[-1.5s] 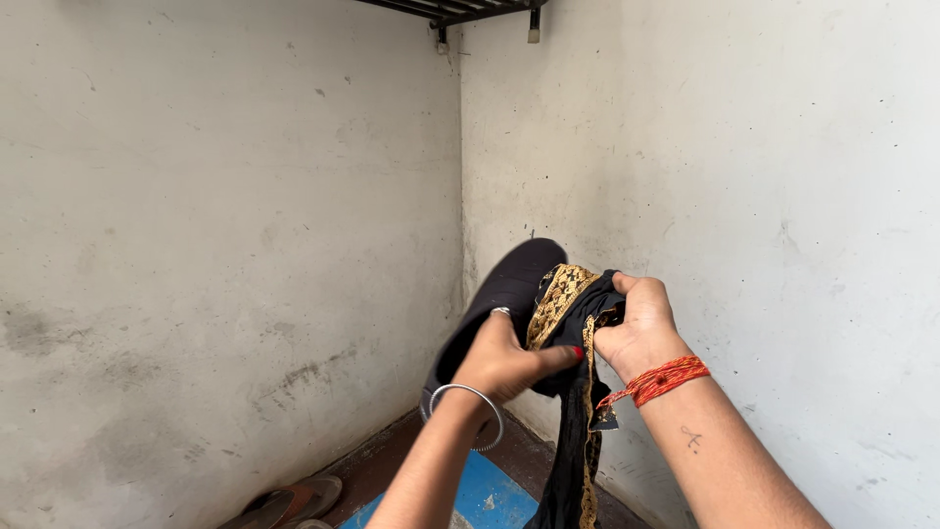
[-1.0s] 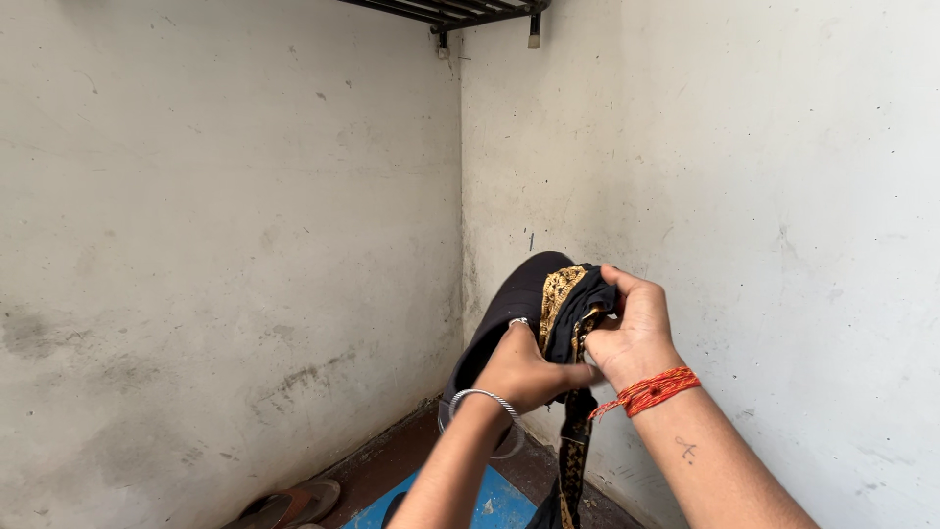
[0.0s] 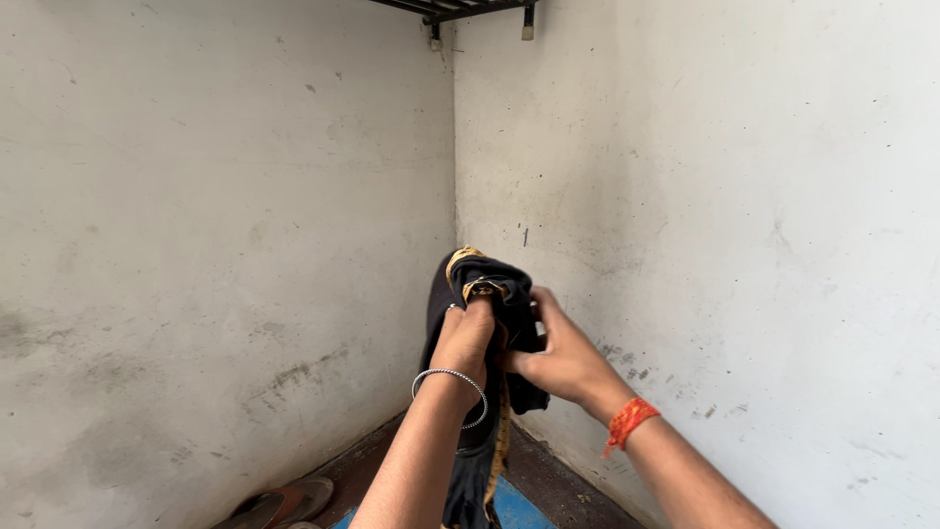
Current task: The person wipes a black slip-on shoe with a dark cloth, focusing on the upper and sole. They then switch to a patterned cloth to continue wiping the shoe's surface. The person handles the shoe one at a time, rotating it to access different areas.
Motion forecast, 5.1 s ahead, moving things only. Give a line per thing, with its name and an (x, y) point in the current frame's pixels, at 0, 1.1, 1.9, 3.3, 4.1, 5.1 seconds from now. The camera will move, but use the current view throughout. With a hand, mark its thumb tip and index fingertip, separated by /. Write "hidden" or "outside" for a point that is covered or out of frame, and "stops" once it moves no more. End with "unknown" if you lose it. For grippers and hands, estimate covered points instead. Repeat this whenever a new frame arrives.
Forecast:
black slip-on shoe: (445, 331) (511, 333) (503, 332) (471, 318) (530, 343) (490, 303)
black cloth with gold patterned trim: (496, 316) (541, 296) (532, 317) (517, 348) (604, 276) (527, 356)
left hand: (486, 295)/(503, 311) (479, 267)/(526, 296) (487, 277)/(512, 289) (429, 282)/(447, 277) (507, 299)/(523, 313) (451, 277)/(470, 274)
right hand: (499, 362)/(516, 289) (506, 311)/(527, 269) (515, 328)/(519, 269) (502, 361)/(486, 335) (592, 271)/(605, 231) (519, 376)/(498, 334)

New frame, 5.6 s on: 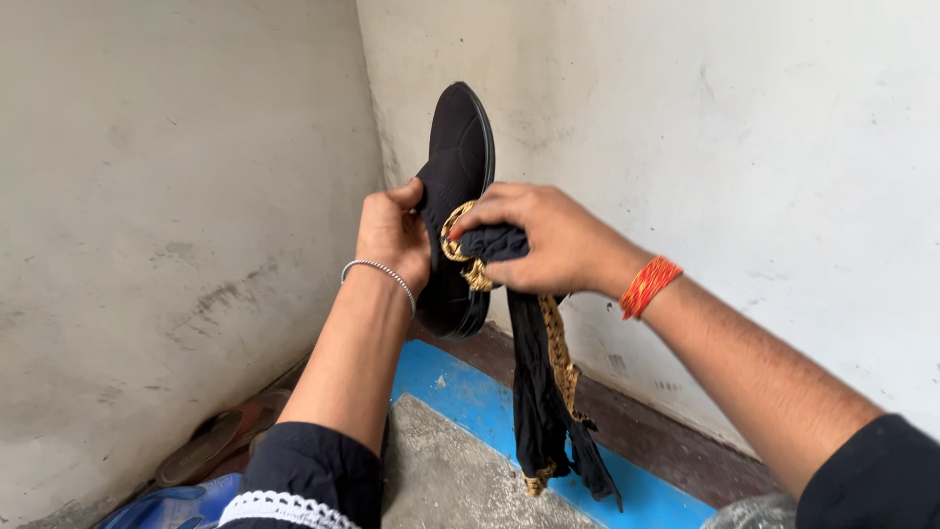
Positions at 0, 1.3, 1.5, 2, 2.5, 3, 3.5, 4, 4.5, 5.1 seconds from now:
black slip-on shoe: (454, 203) (453, 230) (443, 242) (467, 267) (468, 273) (481, 280) (473, 274) (478, 269) (446, 274) (450, 276)
black cloth with gold patterned trim: (499, 253) (490, 237) (467, 233) (478, 232) (484, 247) (486, 243) (492, 244) (474, 214) (443, 255) (478, 227)
left hand: (416, 176)/(433, 170) (417, 194)/(431, 189) (405, 199)/(415, 195) (428, 204)/(447, 197) (433, 204)/(455, 196) (436, 204)/(459, 198) (430, 206)/(457, 198) (425, 182)/(460, 164) (377, 210)/(437, 203) (419, 228)/(439, 270)
right hand: (491, 270)/(453, 236) (490, 251)/(450, 228) (473, 246)/(430, 223) (477, 240)/(434, 220) (482, 254)/(443, 227) (494, 243)/(445, 236) (489, 250)/(449, 229) (456, 198)/(434, 180) (441, 265)/(412, 235) (468, 222)/(450, 204)

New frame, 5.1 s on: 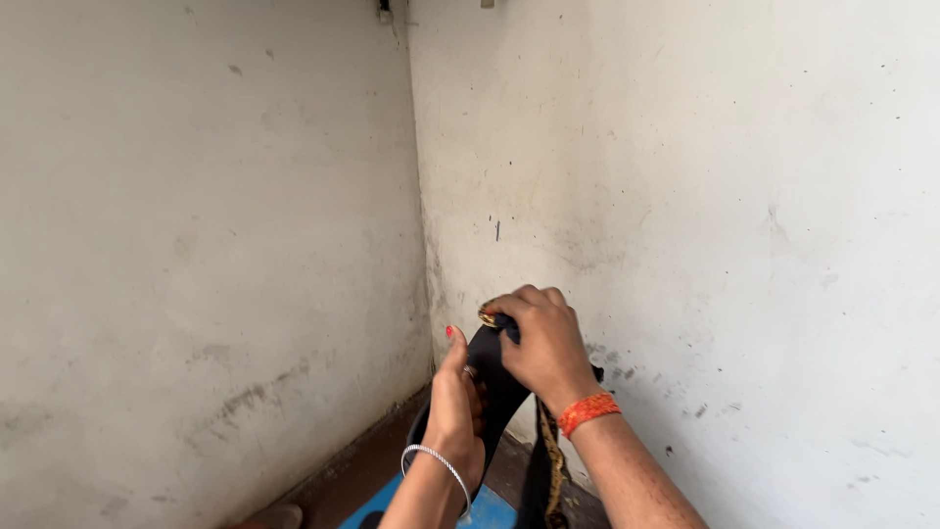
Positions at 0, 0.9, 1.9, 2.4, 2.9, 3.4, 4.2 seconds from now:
black slip-on shoe: (482, 385) (484, 380) (485, 318) (471, 350) (426, 312) (482, 344) (447, 310)
black cloth with gold patterned trim: (517, 338) (484, 337) (582, 279) (517, 307) (502, 347) (531, 310) (563, 295)
left hand: (454, 333)/(470, 374) (361, 338)/(450, 336) (410, 247)/(444, 342) (432, 262)/(526, 312) (352, 267)/(468, 308) (399, 268)/(524, 341) (338, 276)/(462, 293)
right hand: (507, 331)/(489, 311) (470, 338)/(443, 315) (562, 273)/(556, 233) (486, 292)/(478, 255) (468, 361)/(448, 335) (503, 299)/(490, 272) (540, 295)/(526, 270)

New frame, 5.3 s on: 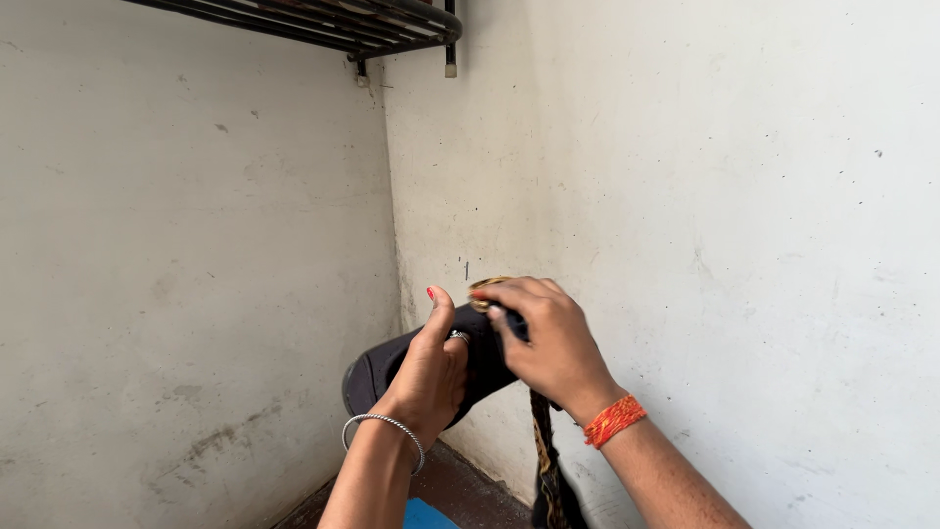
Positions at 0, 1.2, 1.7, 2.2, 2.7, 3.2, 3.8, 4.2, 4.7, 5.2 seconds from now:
black slip-on shoe: (438, 361) (412, 370) (463, 409) (419, 401) (443, 397) (462, 390) (422, 383) (472, 385) (458, 390) (446, 406)
black cloth with gold patterned trim: (514, 326) (575, 368) (558, 379) (469, 388) (474, 358) (494, 336) (486, 384) (506, 325) (490, 330) (486, 363)
left hand: (432, 285)/(466, 362) (414, 302)/(397, 359) (488, 372)/(449, 380) (379, 297)/(381, 351) (388, 291)/(400, 347) (428, 288)/(448, 335) (361, 290)/(378, 345) (427, 283)/(453, 334) (422, 293)/(446, 337) (383, 295)/(423, 350)
right hand: (493, 317)/(479, 298) (534, 354)/(523, 343) (520, 366)/(505, 354) (451, 422)/(425, 399) (454, 368)/(431, 353) (466, 340)/(450, 327) (462, 410)/(435, 406) (484, 321)/(466, 313) (467, 333)/(455, 321) (458, 384)/(449, 380)

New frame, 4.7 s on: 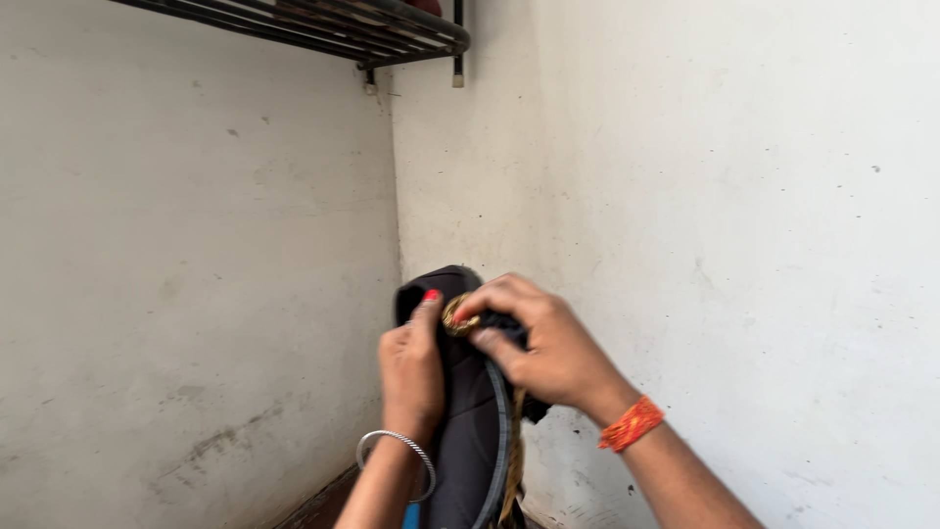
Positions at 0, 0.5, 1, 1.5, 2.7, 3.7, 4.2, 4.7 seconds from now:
black slip-on shoe: (463, 394) (449, 410) (479, 404) (480, 404) (470, 394) (423, 380) (490, 384) (497, 377)
black cloth with gold patterned trim: (496, 335) (493, 367) (513, 323) (498, 326) (539, 300) (510, 349) (541, 307) (566, 299)
left hand: (428, 297)/(452, 341) (390, 299)/(427, 354) (463, 294)/(478, 361) (419, 278)/(474, 324) (429, 274)/(457, 284) (340, 284)/(375, 279) (459, 280)/(498, 290) (487, 295)/(519, 333)
right hand: (474, 338)/(462, 325) (465, 387)/(456, 383) (501, 317)/(489, 295) (486, 331)/(460, 305) (515, 284)/(503, 263) (480, 354)/(459, 328) (510, 285)/(499, 262) (560, 253)/(545, 248)

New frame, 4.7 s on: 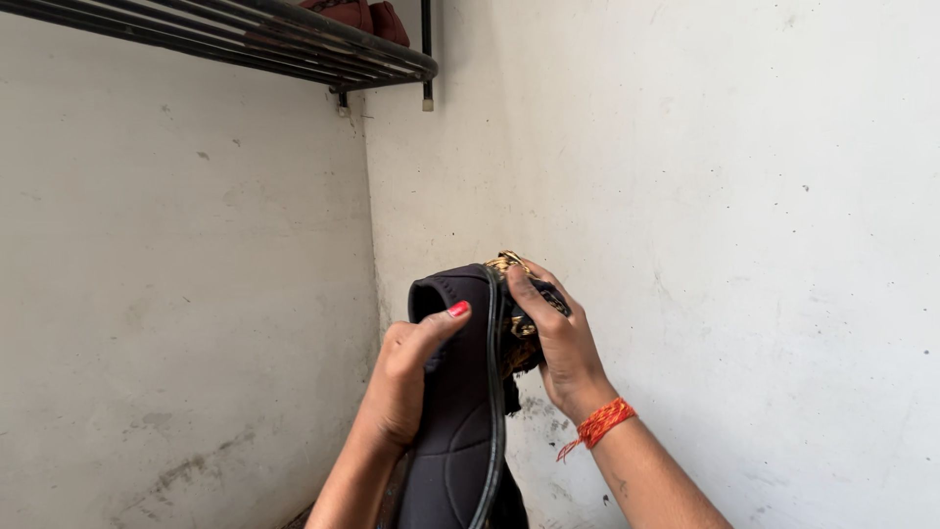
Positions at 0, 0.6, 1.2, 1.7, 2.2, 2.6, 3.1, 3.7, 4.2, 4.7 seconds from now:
black slip-on shoe: (458, 394) (457, 406) (412, 398) (402, 395) (340, 406) (384, 417) (386, 417) (360, 377) (391, 384) (385, 387)
black cloth with gold patterned trim: (526, 316) (494, 329) (443, 356) (442, 352) (471, 353) (423, 351) (408, 358) (465, 340) (415, 355) (395, 370)
left hand: (448, 315)/(480, 350) (405, 309)/(447, 317) (300, 317)/(404, 311) (365, 307)/(419, 322) (430, 338)/(436, 362) (372, 304)/(404, 317) (329, 297)/(391, 317) (403, 296)/(387, 375) (334, 275)/(411, 329) (306, 296)/(374, 324)
right hand: (517, 273)/(507, 268) (458, 325)/(464, 293) (415, 385)/(412, 329) (416, 361)/(406, 316) (432, 325)/(421, 328) (403, 365)/(387, 316) (396, 378)/(381, 329) (424, 316)/(434, 343) (402, 362)/(383, 321) (385, 384)/(363, 351)

